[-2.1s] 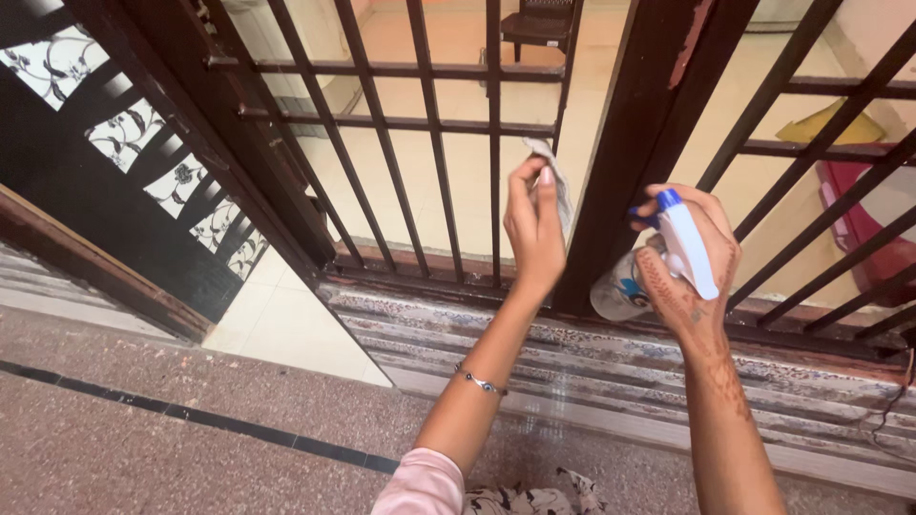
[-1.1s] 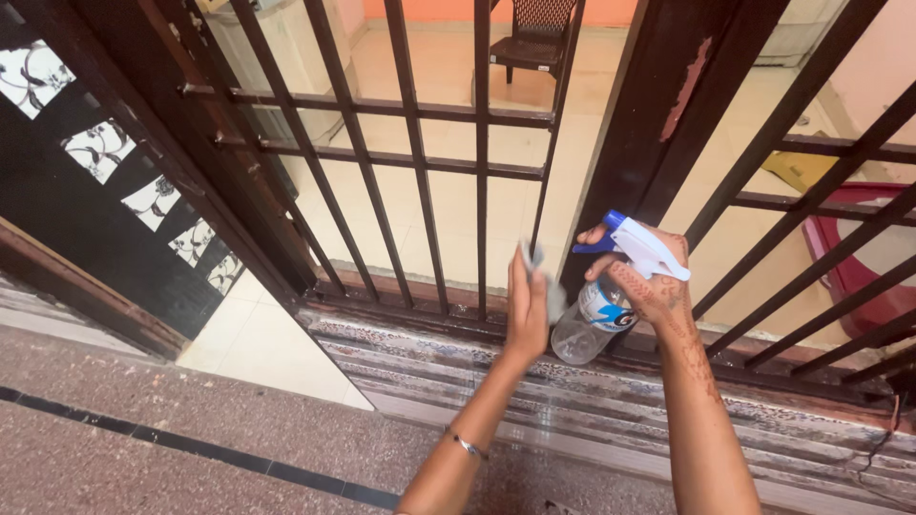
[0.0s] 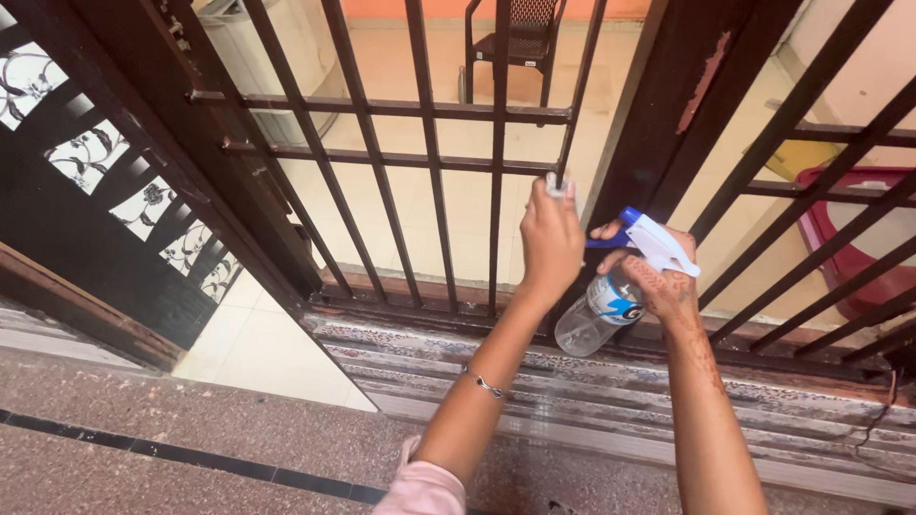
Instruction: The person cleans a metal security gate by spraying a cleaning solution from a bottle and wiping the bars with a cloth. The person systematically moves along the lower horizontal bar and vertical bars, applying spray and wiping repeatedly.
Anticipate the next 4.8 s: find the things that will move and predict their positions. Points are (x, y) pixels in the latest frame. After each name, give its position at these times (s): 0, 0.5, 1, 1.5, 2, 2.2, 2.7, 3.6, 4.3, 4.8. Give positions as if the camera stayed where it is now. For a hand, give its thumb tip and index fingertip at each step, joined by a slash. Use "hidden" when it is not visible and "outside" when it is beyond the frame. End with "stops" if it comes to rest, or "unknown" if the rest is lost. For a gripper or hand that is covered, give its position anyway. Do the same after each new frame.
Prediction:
clear spray bottle with blue and white trigger: (615, 293) (616, 299) (604, 285) (598, 283) (601, 285) (603, 288) (594, 291) (601, 293) (601, 300) (601, 291)
small grey-white cloth: (558, 190) (539, 298) (508, 331) (508, 341) (505, 339) (534, 348) (498, 250) (513, 290) (520, 306) (547, 189)
left hand: (567, 196)/(552, 179) (543, 301)/(530, 280) (535, 343)/(541, 331) (542, 333)/(538, 301) (539, 328)/(538, 297) (512, 358)/(536, 317) (507, 266)/(491, 228) (487, 282)/(506, 247) (522, 297)/(522, 289) (544, 179)/(542, 192)
right hand: (621, 263)/(611, 237) (628, 266)/(623, 237) (610, 242)/(612, 208) (614, 244)/(614, 205) (611, 247)/(610, 211) (604, 246)/(602, 218) (598, 250)/(597, 213) (590, 252)/(586, 230) (595, 258)/(589, 240) (595, 251)/(591, 230)

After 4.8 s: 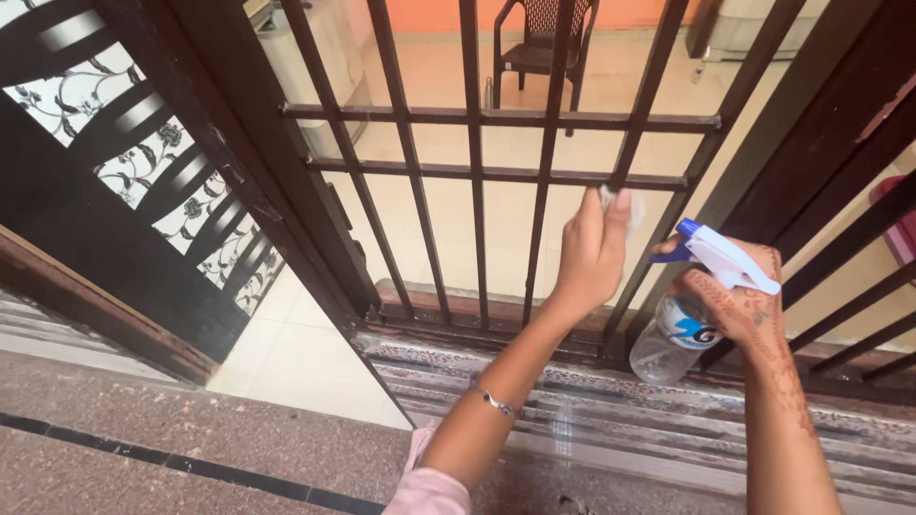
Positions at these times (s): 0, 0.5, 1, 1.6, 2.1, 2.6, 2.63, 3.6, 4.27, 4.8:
clear spray bottle with blue and white trigger: (687, 315) (685, 321) (676, 323) (673, 325) (673, 322) (672, 321) (672, 322) (668, 328) (673, 323) (678, 331)
small grey-white cloth: (623, 206) (580, 324) (593, 265) (590, 276) (585, 302) (503, 335) (485, 335) (529, 301) (538, 321) (567, 234)
left hand: (622, 196)/(615, 209) (578, 318)/(574, 309) (598, 251)/(592, 246) (596, 266)/(590, 251) (597, 292)/(582, 286) (487, 345)/(489, 327) (478, 352)/(478, 328) (548, 293)/(509, 272) (544, 303)/(529, 298) (555, 208)/(552, 209)
right hand: (681, 272)/(672, 250) (680, 278)/(665, 256) (671, 278)/(661, 257) (669, 282)/(657, 260) (668, 278)/(657, 254) (674, 280)/(662, 259) (674, 280)/(662, 261) (672, 284)/(667, 256) (677, 289)/(668, 262) (682, 292)/(667, 265)

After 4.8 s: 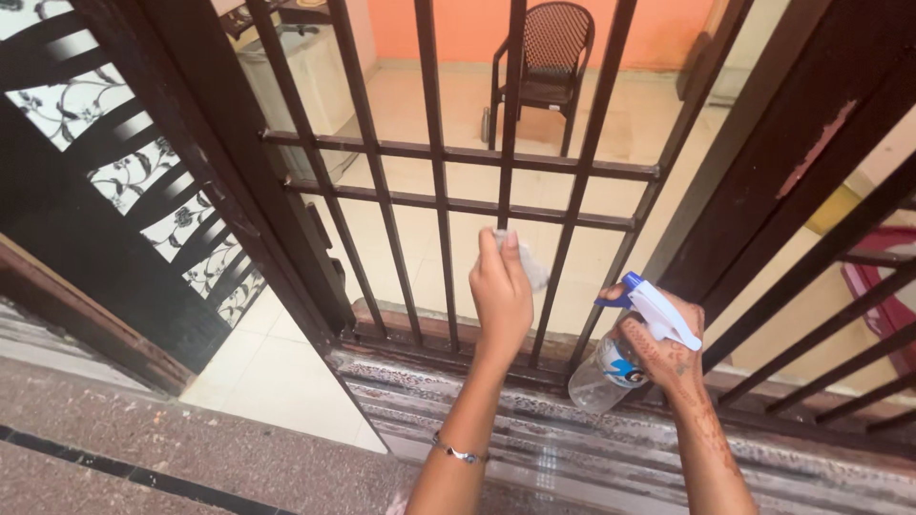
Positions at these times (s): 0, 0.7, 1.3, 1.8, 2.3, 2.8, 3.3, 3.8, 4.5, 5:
clear spray bottle with blue and white trigger: (621, 358) (619, 356) (616, 358) (609, 359) (605, 356) (602, 366) (545, 344) (527, 340) stops
small grey-white cloth: (524, 260) (515, 274) (507, 360) (495, 268) (504, 318) (507, 300) (516, 337) (507, 275) (483, 348) (385, 257)
left hand: (512, 235)/(511, 236) (515, 263)/(494, 245) (499, 349)/(503, 344) (503, 263)/(499, 261) (492, 303)/(490, 287) (513, 293)/(508, 290) (521, 330)/(515, 321) (503, 266)/(511, 256) (490, 342)/(491, 342) (393, 280)/(394, 268)
right hand: (626, 321)/(614, 294) (621, 322)/(613, 297) (624, 324)/(621, 306) (619, 327)/(612, 308) (615, 321)/(609, 298) (622, 331)/(618, 306) (546, 310)/(543, 289) (539, 310)/(533, 292) (542, 306)/(539, 290) (546, 306)/(545, 289)

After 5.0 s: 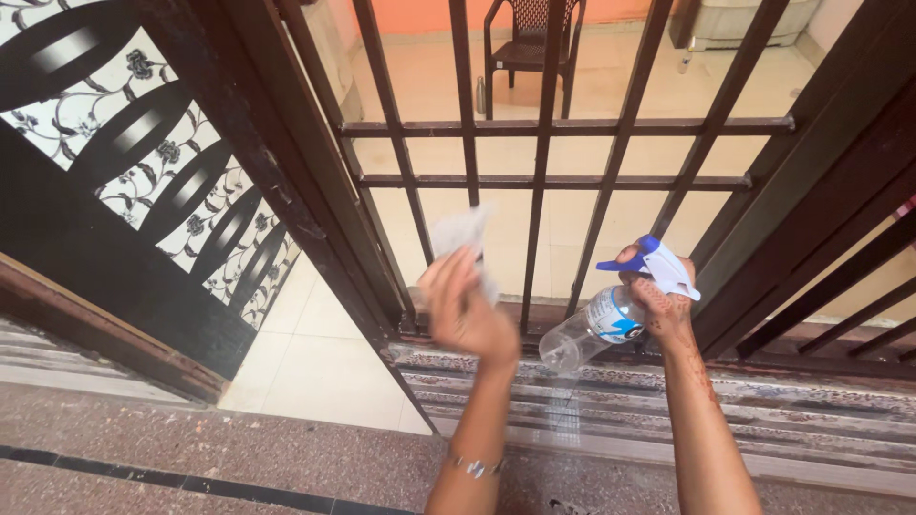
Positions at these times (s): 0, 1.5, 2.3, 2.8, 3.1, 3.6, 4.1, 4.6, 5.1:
small grey-white cloth: (462, 246) (557, 199) (553, 217) (543, 295) (543, 271) (545, 278) (448, 296) (507, 263) (497, 219)
left hand: (472, 269)/(475, 257) (562, 198)/(549, 196) (551, 228)/(539, 216) (540, 303)/(530, 297) (548, 271)/(539, 275) (541, 291)/(525, 279) (461, 309)/(455, 290) (501, 277)/(494, 268) (506, 228)/(486, 205)

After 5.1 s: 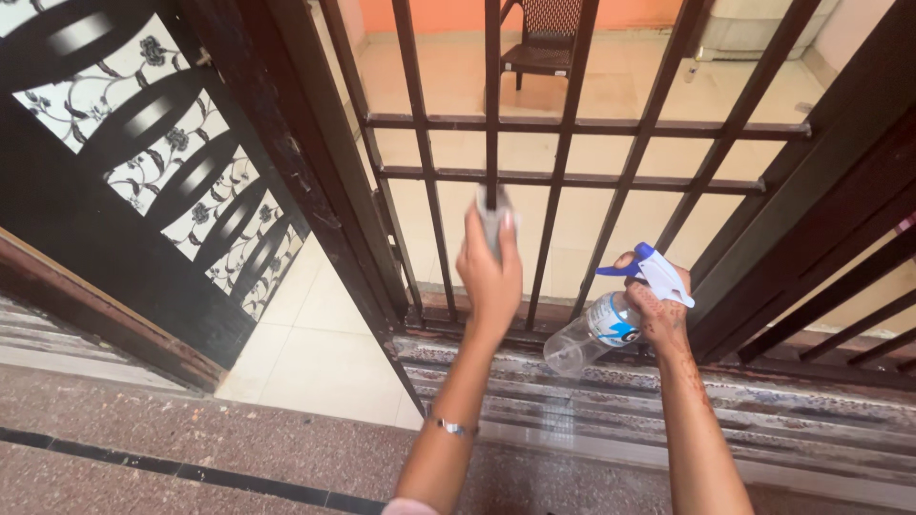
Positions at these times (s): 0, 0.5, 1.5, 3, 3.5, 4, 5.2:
clear spray bottle with blue and white trigger: (613, 319) (608, 321) (606, 322) (609, 324) (614, 324) (630, 326) (665, 330)
small grey-white cloth: (495, 217) (504, 278) (501, 266) (442, 257) (463, 271) (382, 292) (438, 200)
left hand: (503, 227)/(485, 204) (495, 283)/(486, 279) (493, 273)/(486, 276) (456, 264)/(435, 246) (459, 278)/(448, 269) (384, 318)/(377, 293) (450, 222)/(434, 195)
right hand: (630, 285)/(621, 268) (627, 289)/(615, 271) (621, 286)/(613, 272) (635, 289)/(631, 267) (639, 296)/(629, 278) (663, 293)/(660, 266) (700, 301)/(697, 276)

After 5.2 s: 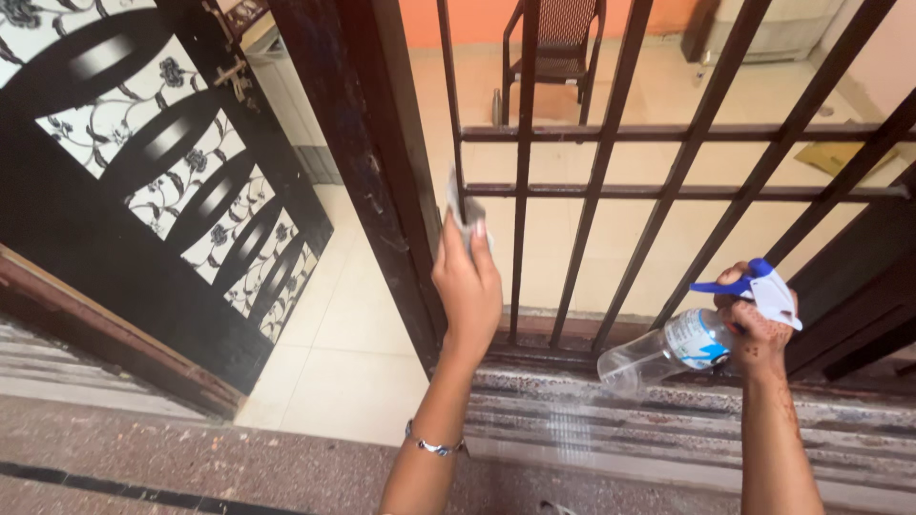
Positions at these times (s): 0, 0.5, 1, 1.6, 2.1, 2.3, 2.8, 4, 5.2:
clear spray bottle with blue and white trigger: (696, 339) (696, 341) (698, 343) (704, 337) (706, 337) (709, 337) (706, 332) (721, 341) (714, 357)
small grey-white cloth: (464, 212) (483, 290) (392, 254) (455, 288) (458, 337) (460, 339) (467, 338) (419, 199) (425, 316)
left hand: (476, 235)/(459, 208) (479, 304)/(468, 294) (413, 289)/(398, 261) (465, 318)/(461, 285) (477, 368)/(465, 326) (479, 363)/(468, 328) (475, 360)/(473, 331) (450, 243)/(424, 203) (464, 323)/(426, 311)
right hand: (732, 309)/(727, 283) (740, 311)/(729, 280) (742, 315)/(734, 290) (747, 314)/(752, 288) (744, 316)/(749, 297) (754, 315)/(759, 287) (745, 308)/(746, 288) (759, 321)/(773, 301) (760, 336)/(774, 319)

